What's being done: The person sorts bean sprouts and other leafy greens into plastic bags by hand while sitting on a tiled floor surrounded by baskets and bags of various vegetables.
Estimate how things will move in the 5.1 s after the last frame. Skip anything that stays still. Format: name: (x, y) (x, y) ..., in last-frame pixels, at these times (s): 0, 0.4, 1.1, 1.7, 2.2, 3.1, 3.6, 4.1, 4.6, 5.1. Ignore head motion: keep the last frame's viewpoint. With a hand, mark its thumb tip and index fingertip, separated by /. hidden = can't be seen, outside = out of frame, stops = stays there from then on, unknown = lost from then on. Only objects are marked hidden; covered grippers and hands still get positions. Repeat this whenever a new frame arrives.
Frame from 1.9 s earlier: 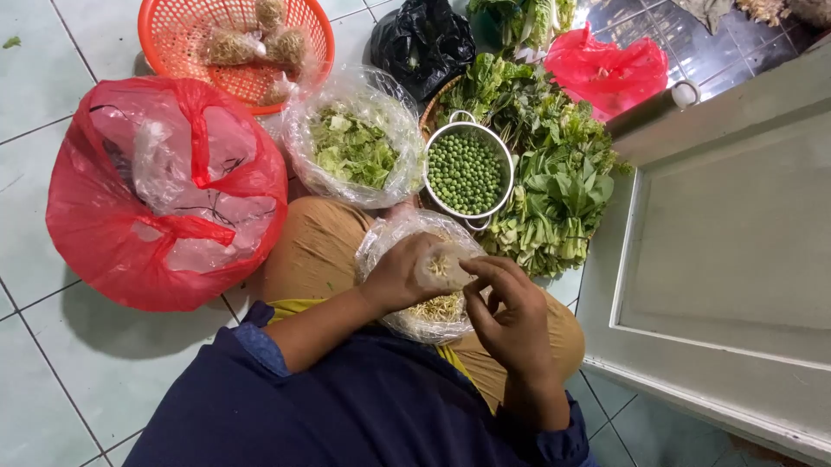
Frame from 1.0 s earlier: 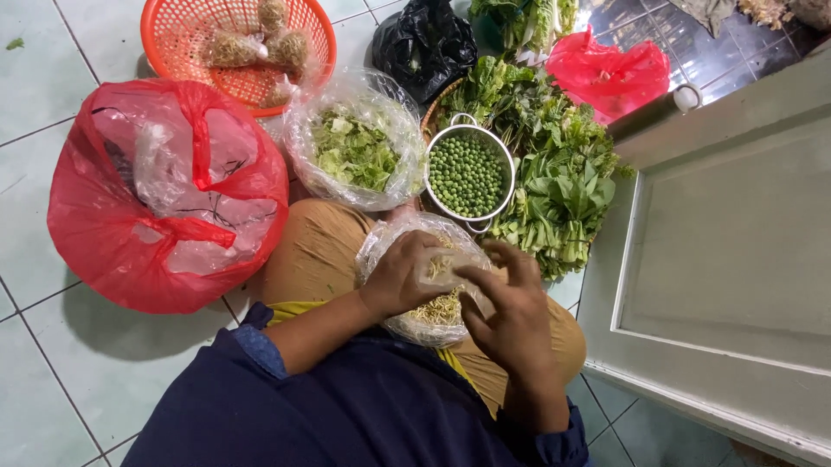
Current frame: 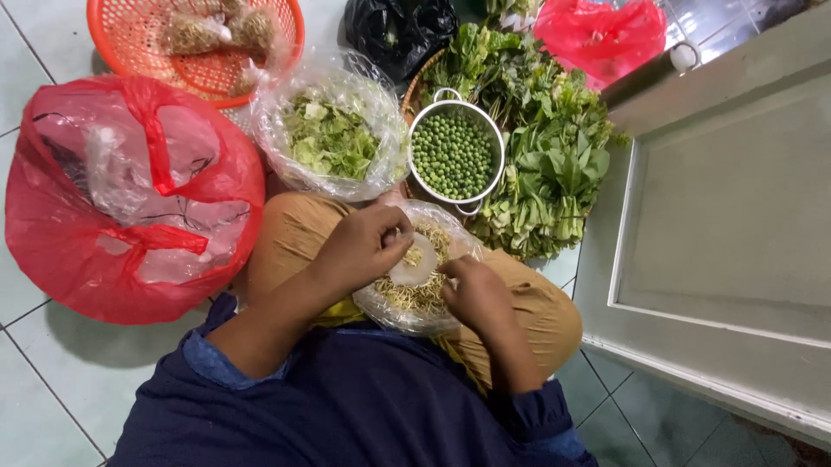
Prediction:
small clear plastic bag of bean sprouts: (413, 261) (411, 263) (436, 265) (432, 268) (423, 262) (442, 266) (433, 268) (417, 248) (431, 254) (409, 269)
left hand: (403, 243)/(407, 238) (403, 244)/(403, 240) (419, 254)/(418, 249) (414, 258)/(414, 254) (409, 242)/(411, 238) (422, 253)/(420, 246) (420, 254)/(418, 251) (397, 239)/(397, 234) (416, 241)/(414, 233) (393, 262)/(392, 252)
right hand: (446, 287)/(443, 276) (432, 294)/(438, 271) (469, 300)/(472, 271) (460, 282)/(444, 271) (470, 273)/(462, 261) (480, 307)/(478, 286) (448, 276)/(450, 261) (466, 269)/(466, 262) (437, 297)/(440, 282) (427, 298)/(437, 284)

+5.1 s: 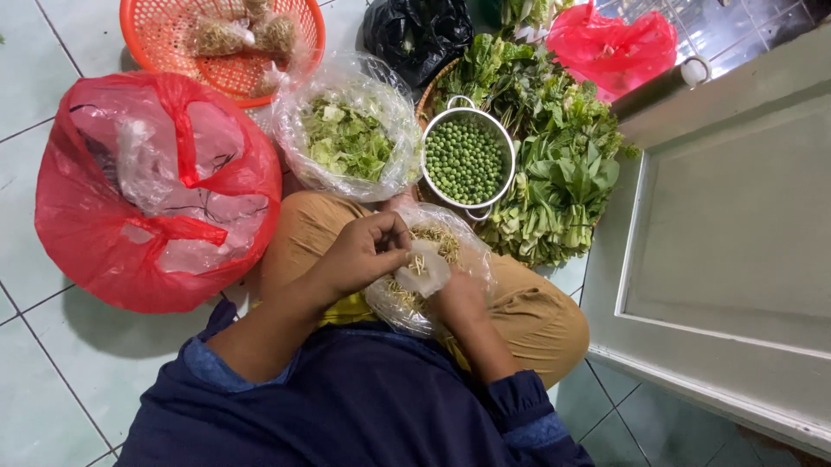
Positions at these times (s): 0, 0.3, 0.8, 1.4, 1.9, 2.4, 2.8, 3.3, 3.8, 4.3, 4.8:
small clear plastic bag of bean sprouts: (422, 269) (438, 262) (441, 277) (423, 259) (429, 286) (435, 284) (437, 276) (462, 279) (465, 276) (448, 267) (456, 309)
left hand: (407, 261)/(407, 251) (420, 256)/(419, 249) (430, 265)/(427, 259) (401, 251)/(402, 245) (418, 279)/(418, 271) (423, 276)/(429, 270) (420, 266)/(419, 260) (434, 260)/(445, 258) (465, 260)/(471, 204) (433, 290)/(447, 283) (428, 321)/(455, 307)
right hand: (435, 300)/(446, 288) (469, 300)/(472, 282) (452, 295)/(448, 267) (468, 285)/(475, 281) (449, 274)/(451, 277) (441, 275)/(454, 274) (443, 282)/(460, 282) (491, 280)/(501, 277) (488, 270)/(454, 253) (602, 257)/(571, 205) (527, 264)/(502, 265)

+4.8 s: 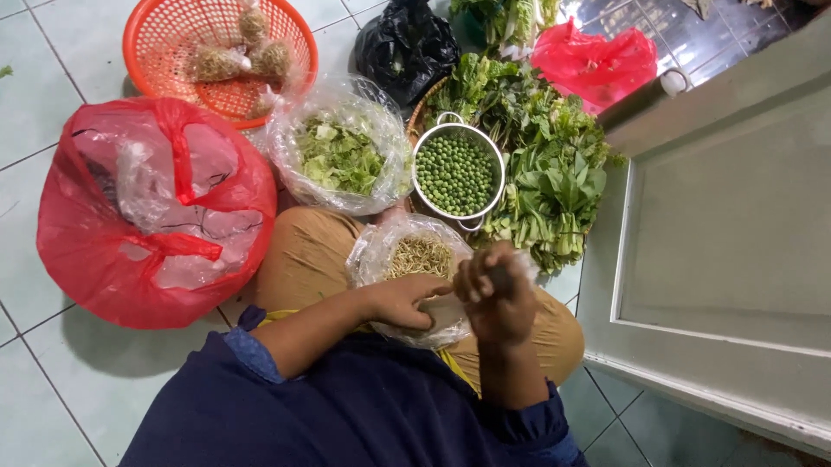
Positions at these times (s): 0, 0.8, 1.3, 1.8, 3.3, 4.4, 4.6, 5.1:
small clear plastic bag of bean sprouts: (449, 306) (447, 272) (428, 297) (435, 266) (249, 85) stops
small clear plastic bag: (140, 184) (140, 184) (140, 184) (140, 184) hidden (467, 263) (482, 266) (523, 292)
left hand: (426, 322)/(453, 308) (415, 247)/(421, 238) (444, 259)/(443, 265) (427, 255)/(434, 250) (173, 91)/(167, 94) (415, 283)/(404, 276) (422, 282)/(417, 281) (395, 240)/(401, 210)
right hand: (519, 261)/(495, 263) (459, 285)/(454, 301) (443, 299)/(434, 289) (425, 304)/(444, 274) (463, 285)/(447, 296) (467, 256)/(448, 253) (492, 258)/(480, 246) (541, 273)/(559, 284)

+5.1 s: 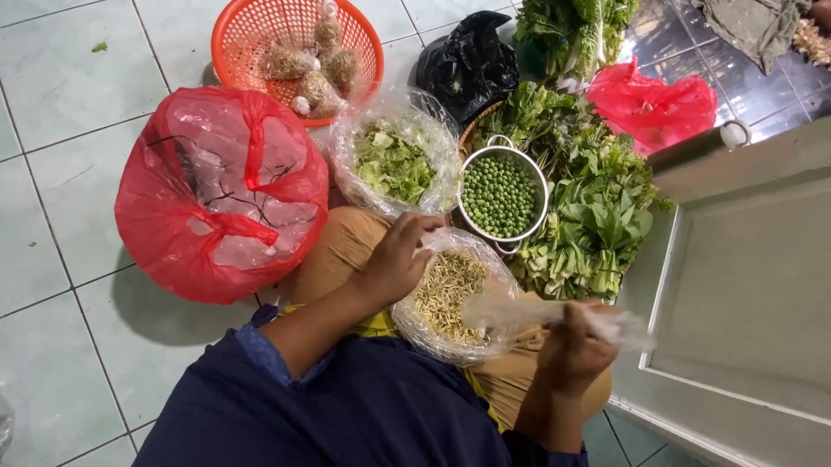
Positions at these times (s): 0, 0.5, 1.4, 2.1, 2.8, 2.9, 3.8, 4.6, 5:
small clear plastic bag: (558, 318) (480, 308) (475, 269) (472, 283) (471, 278) (471, 276) (468, 273) (475, 277) (462, 264)
left hand: (432, 251)/(443, 222) (478, 344)/(482, 294) (466, 306)/(449, 290) (452, 288)/(453, 291) (459, 273)/(459, 277) (460, 273)/(458, 278) (445, 276)/(465, 257) (467, 317)/(470, 255) (463, 294)/(461, 246)
right hand: (574, 302)/(591, 317) (465, 299)/(478, 295) (496, 301)/(499, 306) (456, 328)/(465, 325) (454, 309)/(482, 290) (460, 302)/(478, 295) (460, 296)/(481, 276) (493, 282)/(496, 274) (509, 277)/(506, 263)

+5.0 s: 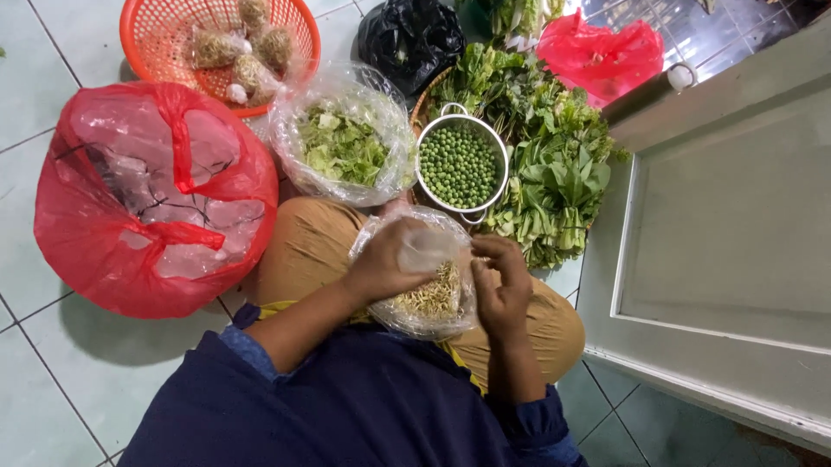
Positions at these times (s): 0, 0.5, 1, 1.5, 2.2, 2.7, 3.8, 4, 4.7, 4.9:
small clear plastic bag: (426, 250) (404, 244) (410, 250) (432, 278) (421, 283) (429, 288) (429, 281) (432, 272) (436, 265) (445, 260)
left hand: (432, 280)/(425, 231) (427, 275)/(413, 227) (425, 277)/(415, 229) (444, 296)/(438, 262) (433, 268)/(425, 252) (418, 277)/(426, 265) (414, 271)/(420, 260) (410, 265)/(418, 253) (441, 289)/(441, 250) (445, 299)/(439, 227)
right hand: (474, 258)/(470, 243) (396, 298)/(409, 277) (434, 304)/(436, 289) (455, 295)/(452, 279) (443, 287)/(436, 285) (450, 303)/(438, 289) (446, 295)/(444, 268) (443, 297)/(434, 277) (430, 291)/(432, 270) (440, 277)/(447, 276)

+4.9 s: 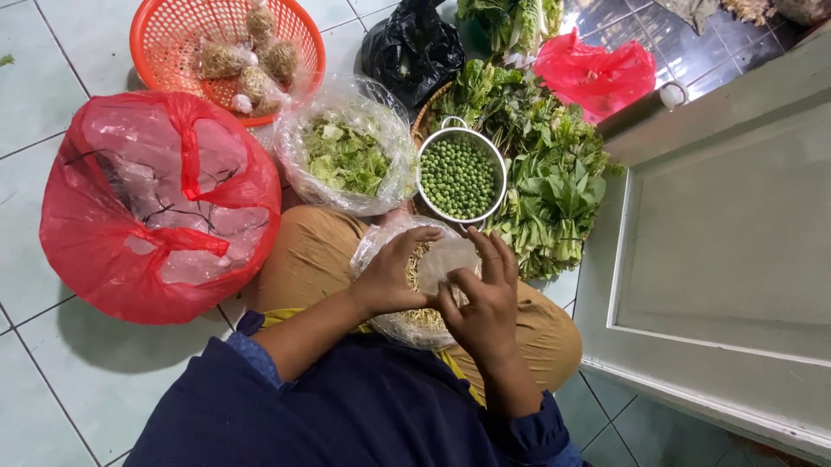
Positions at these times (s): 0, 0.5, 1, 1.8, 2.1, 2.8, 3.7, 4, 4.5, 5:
small clear plastic bag: (445, 265) (422, 265) (417, 254) (416, 247) (419, 252) (433, 277) (437, 285) (430, 274) (434, 281) (433, 268)
left hand: (444, 303)/(440, 233) (436, 289)/(430, 245) (434, 285)/(422, 229) (433, 276)/(420, 230) (431, 275)/(421, 235) (439, 293)/(438, 261) (444, 304)/(450, 259) (435, 290)/(440, 240) (427, 284)/(420, 261) (412, 265)/(410, 259)
right hand: (441, 281)/(447, 281) (464, 280)/(460, 269) (414, 296)/(424, 289) (421, 297)/(426, 279) (446, 302)/(442, 283) (454, 290)/(451, 262) (454, 294)/(449, 280) (466, 286)/(466, 277) (448, 288)/(452, 288) (451, 283)/(458, 269)

